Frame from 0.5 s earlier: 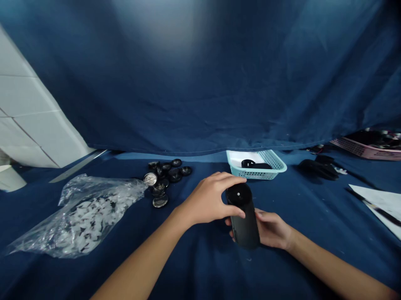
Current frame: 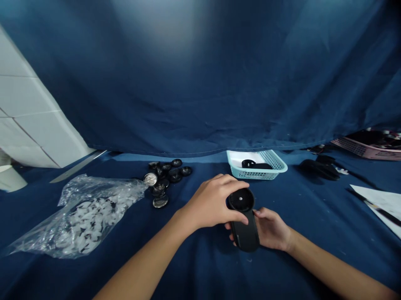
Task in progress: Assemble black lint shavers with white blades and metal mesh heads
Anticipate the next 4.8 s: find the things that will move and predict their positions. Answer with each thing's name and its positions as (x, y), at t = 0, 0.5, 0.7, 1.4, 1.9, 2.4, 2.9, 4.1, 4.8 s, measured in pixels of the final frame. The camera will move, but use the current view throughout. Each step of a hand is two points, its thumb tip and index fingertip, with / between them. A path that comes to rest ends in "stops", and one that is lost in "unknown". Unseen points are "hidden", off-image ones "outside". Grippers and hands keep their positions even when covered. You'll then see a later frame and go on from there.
black lint shaver body: (244, 219) (243, 220) (243, 220) (235, 215) (236, 215) (237, 218) (235, 215) (235, 222) (239, 230)
left hand: (250, 225)/(252, 188) (248, 227)/(253, 191) (248, 226)/(253, 191) (228, 213)/(233, 187) (230, 214)/(235, 192) (231, 217)/(238, 192) (229, 214)/(234, 187) (230, 220)/(233, 193) (236, 228)/(243, 201)
right hand: (253, 212)/(231, 217) (253, 216)/(232, 217) (253, 217)/(233, 218) (250, 229)/(230, 214) (247, 220)/(230, 213) (248, 221)/(231, 215) (249, 226)/(231, 214) (253, 238)/(231, 221) (256, 234)/(241, 223)

